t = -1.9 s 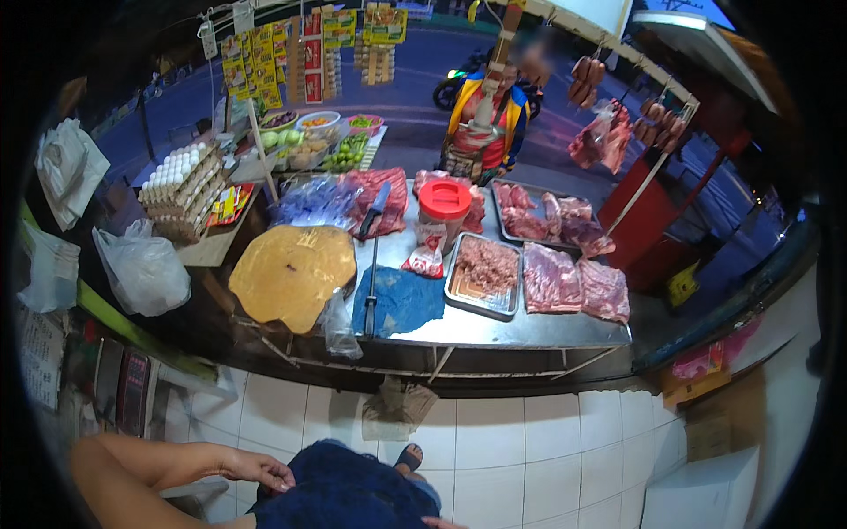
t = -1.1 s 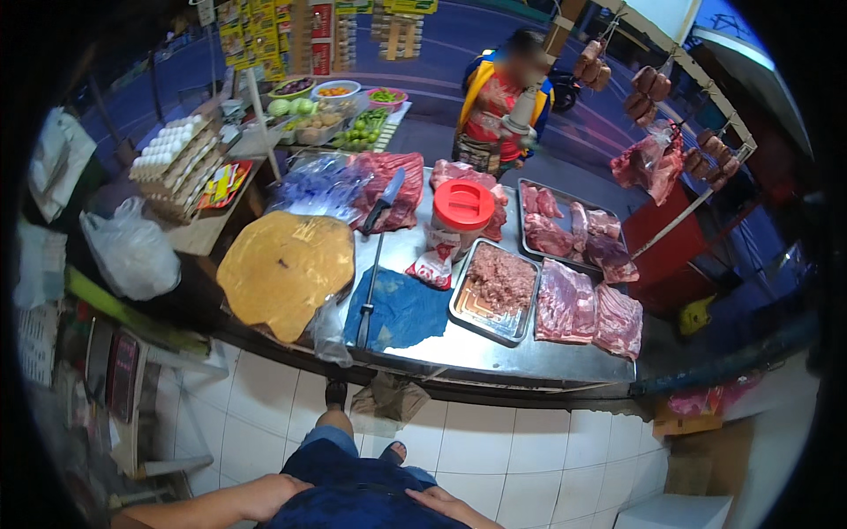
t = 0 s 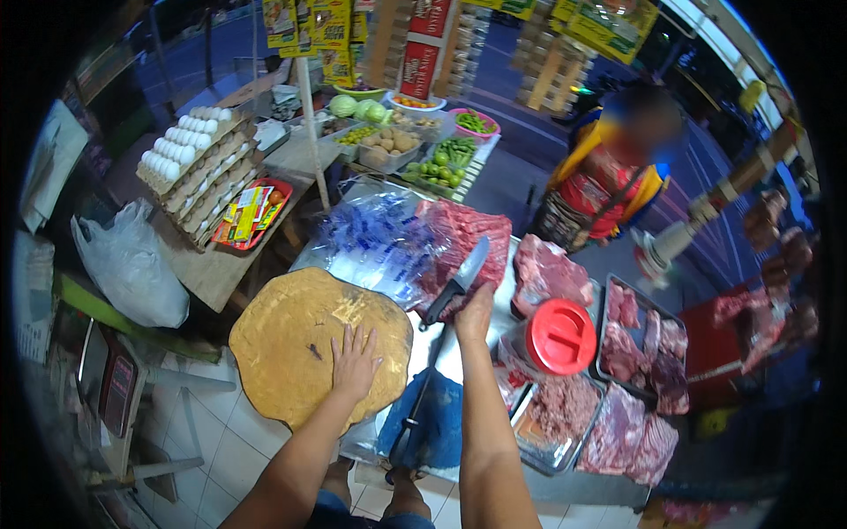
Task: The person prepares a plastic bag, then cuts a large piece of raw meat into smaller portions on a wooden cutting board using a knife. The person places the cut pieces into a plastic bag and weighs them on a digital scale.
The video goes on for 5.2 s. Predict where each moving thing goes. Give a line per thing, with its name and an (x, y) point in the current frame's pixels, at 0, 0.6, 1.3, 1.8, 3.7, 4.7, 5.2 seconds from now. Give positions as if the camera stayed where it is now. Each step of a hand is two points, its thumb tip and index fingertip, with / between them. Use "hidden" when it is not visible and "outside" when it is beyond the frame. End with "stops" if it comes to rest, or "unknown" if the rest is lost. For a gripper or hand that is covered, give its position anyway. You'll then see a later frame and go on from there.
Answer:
black-handled knife: (457, 282) (463, 277) (447, 331) (464, 356) stops
crinkled clear plastic bag with blue print: (381, 238) (381, 238) (384, 241) (361, 224) (303, 302) (266, 383) (268, 394)
flat pack of plastic bags: (394, 282) (394, 282) (394, 282) (394, 282) (394, 282) (375, 272) (375, 271)
left hand: (381, 359)/(373, 329) (386, 339)/(376, 301) (370, 259)/(381, 242) (354, 238)/(369, 211) (314, 288)/(315, 278) (246, 381)/(251, 378) (240, 384)/(245, 383)
right hand: (466, 302)/(485, 283) (429, 307)/(452, 281) (427, 328)/(459, 308) (395, 242)/(391, 232) (322, 282)/(322, 272) (383, 273)/(390, 262) (389, 277)/(398, 267)

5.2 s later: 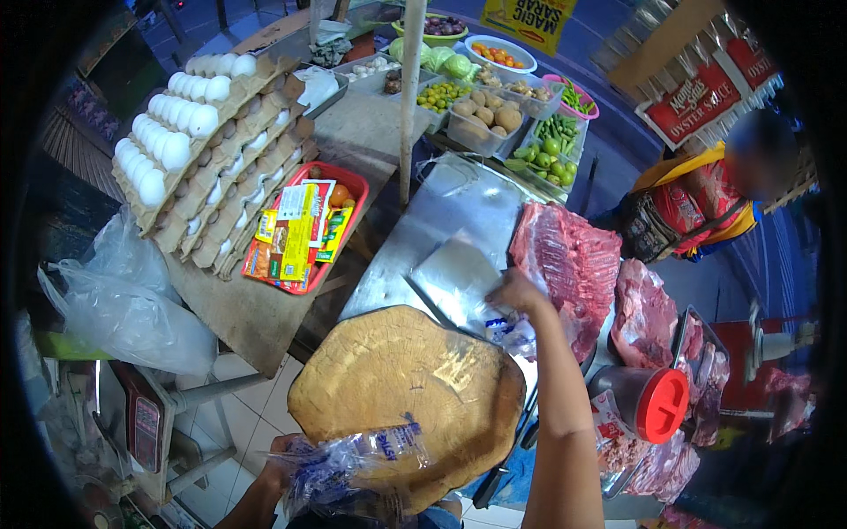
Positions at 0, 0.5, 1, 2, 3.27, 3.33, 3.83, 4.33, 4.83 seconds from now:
crinkled clear plastic bag with blue print: (351, 466) (333, 456) (382, 412) (575, 519) (568, 522) (570, 524) outside outside outside
flat pack of plastic bags: (470, 291) (455, 237) stops
left hand: (306, 442)/(311, 439) (301, 399)/(307, 396) (382, 384)/(387, 375) (577, 528)/(578, 510) (555, 504)/(568, 489) (552, 515)/(567, 502) outside/(536, 507) outside/(551, 504) outside
right hand: (487, 299)/(493, 283) (468, 246)/(491, 233) (368, 457)/(416, 389) (585, 495)/(595, 493) (587, 521)/(604, 508) (589, 522)/(609, 514) outside outside outside

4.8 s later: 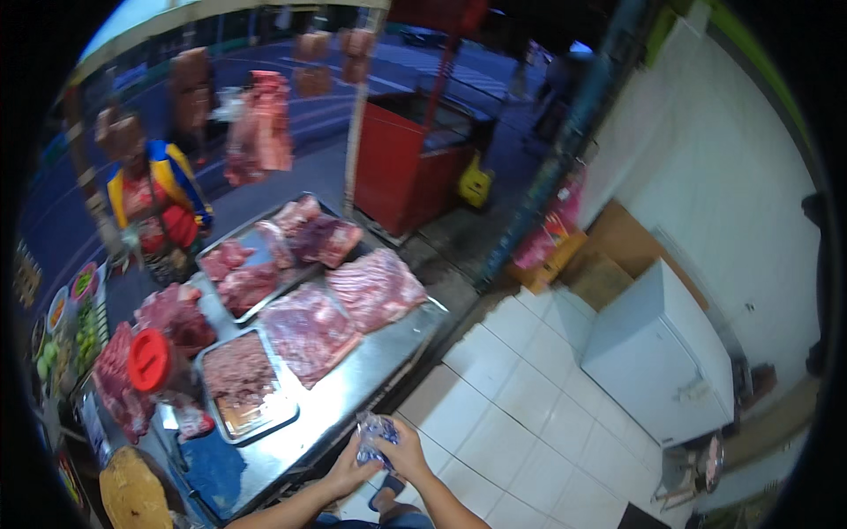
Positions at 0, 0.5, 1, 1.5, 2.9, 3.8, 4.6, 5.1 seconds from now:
crinkled clear plastic bag with blue print: (376, 439) (486, 382) (585, 335) (615, 222) hidden hidden hidden hidden
pitcher with red lid: (159, 364) (159, 364) (159, 364) (159, 364) (159, 364) (160, 365) (157, 383) (146, 494)
red and white plastic packet: (192, 418) (192, 418) (192, 418) (192, 418) (192, 418) (192, 418) (199, 415) (268, 512)
left hand: (384, 463)/(369, 419) (486, 385)/(486, 378) (575, 321)/(565, 317) (577, 205)/(573, 195) (511, 386)/(492, 378) (281, 498)/(249, 502) (206, 397)/(206, 395) (216, 442)/(221, 451)
right hand: (372, 434)/(375, 418) (491, 398)/(488, 361) (579, 338)/(583, 331) (613, 223)/(616, 222) (448, 367)/(419, 358) (159, 340)/(178, 341) (167, 363)/(167, 345) (136, 436)/(105, 414)

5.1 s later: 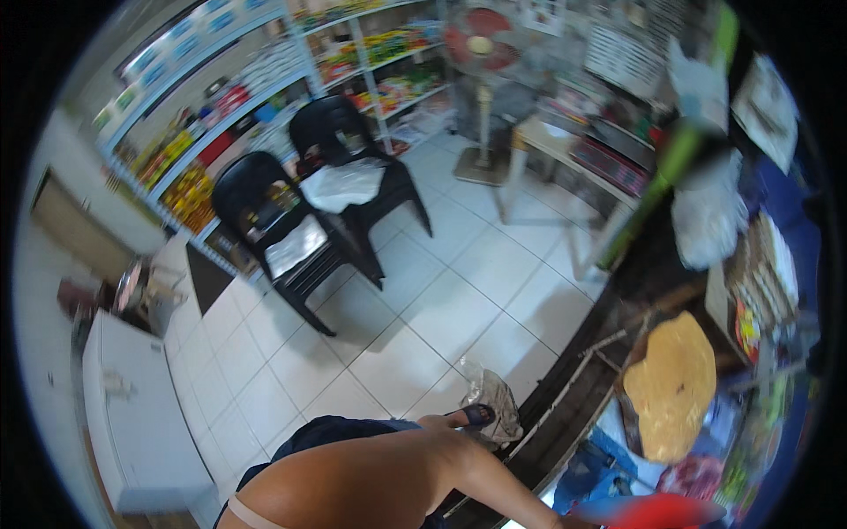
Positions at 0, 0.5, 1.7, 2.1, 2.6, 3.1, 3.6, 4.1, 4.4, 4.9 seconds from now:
pitcher with red lid: (655, 516) (333, 330) (398, 157) (351, 117) (342, 139) (338, 146) stops
red and white plastic packet: (526, 486) (395, 404) (325, 173) (321, 134) (333, 168) (327, 177) stops
left hand: outside (403, 431)/(408, 425) (328, 188)/(327, 188) (327, 153)/(327, 148) (330, 181)/(335, 178) (328, 236)/(328, 231) (456, 237)/(464, 238) (651, 366)/(669, 364) (650, 425)/(672, 417) (650, 418)/(669, 412)
right hand: outside (482, 409)/(495, 370) (448, 188)/(451, 176) (384, 130)/(387, 120) (359, 154)/(360, 150) (390, 209)/(391, 212) (500, 390)/(514, 387) outside outside outside

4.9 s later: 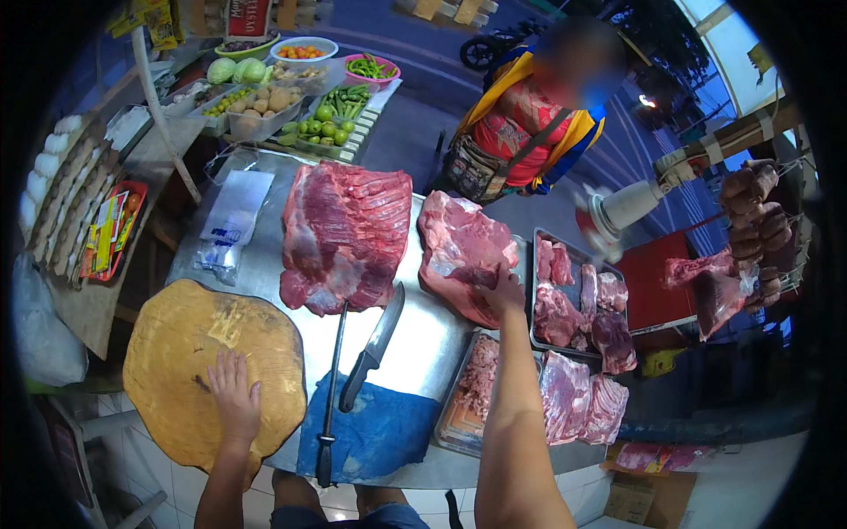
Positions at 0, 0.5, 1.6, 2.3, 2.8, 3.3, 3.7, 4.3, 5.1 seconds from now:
black-handled knife: (375, 346) (375, 346) (375, 346) (375, 346) (375, 346) (375, 346) (375, 346) (379, 350) (261, 387)
large boneless slab of raw meat: (466, 255) (464, 256) (469, 257) (430, 338) (178, 356) (203, 382) (212, 382) (232, 392) (227, 395)
left hand: (257, 386)/(239, 356) (251, 385)/(241, 354) (451, 278)/(446, 266) (386, 348)/(384, 305) (213, 414)/(204, 376) (161, 365)/(150, 338) (171, 368)/(175, 348) (195, 384)/(186, 372) (139, 359)/(144, 348)
right hand: (474, 283)/(504, 267) (481, 294)/(491, 277) (475, 303)/(492, 274) (417, 401)/(449, 369) (271, 407)/(246, 374) (335, 420)/(342, 393) (264, 406)/(284, 374) (372, 370)/(382, 367) (291, 453)/(291, 426)

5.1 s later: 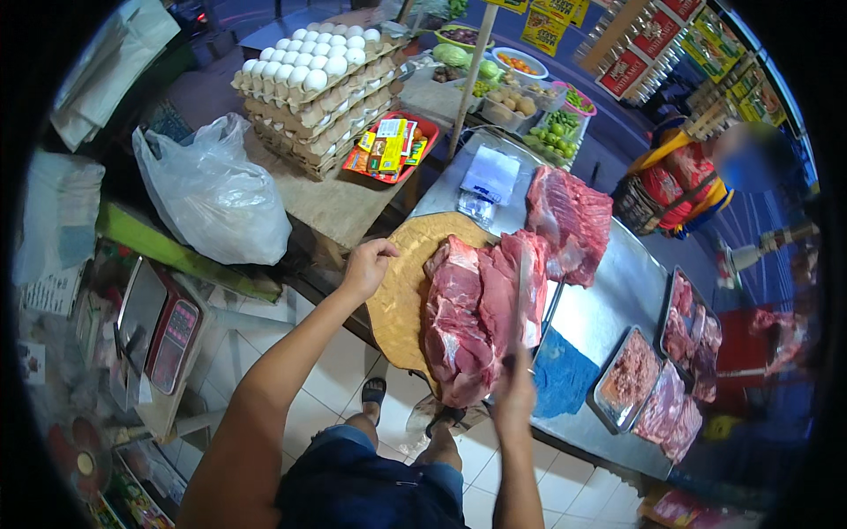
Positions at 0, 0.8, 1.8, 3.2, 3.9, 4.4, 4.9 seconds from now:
black-handled knife: (521, 311) (492, 299) (502, 315) (497, 331) (502, 360) (500, 356) (507, 397)
left hand: (389, 261)/(400, 254) (474, 297)/(465, 260) (486, 351)/(487, 318) (477, 366)/(473, 319) (473, 370)/(474, 329) (474, 371)/(479, 338) (468, 372)/(470, 344)
right hand: (524, 368)/(538, 344) (497, 356)/(498, 318) (514, 358)/(514, 324) (501, 380)/(506, 348) (506, 401)/(512, 367) (506, 397)/(510, 364) (519, 441)/(521, 413)

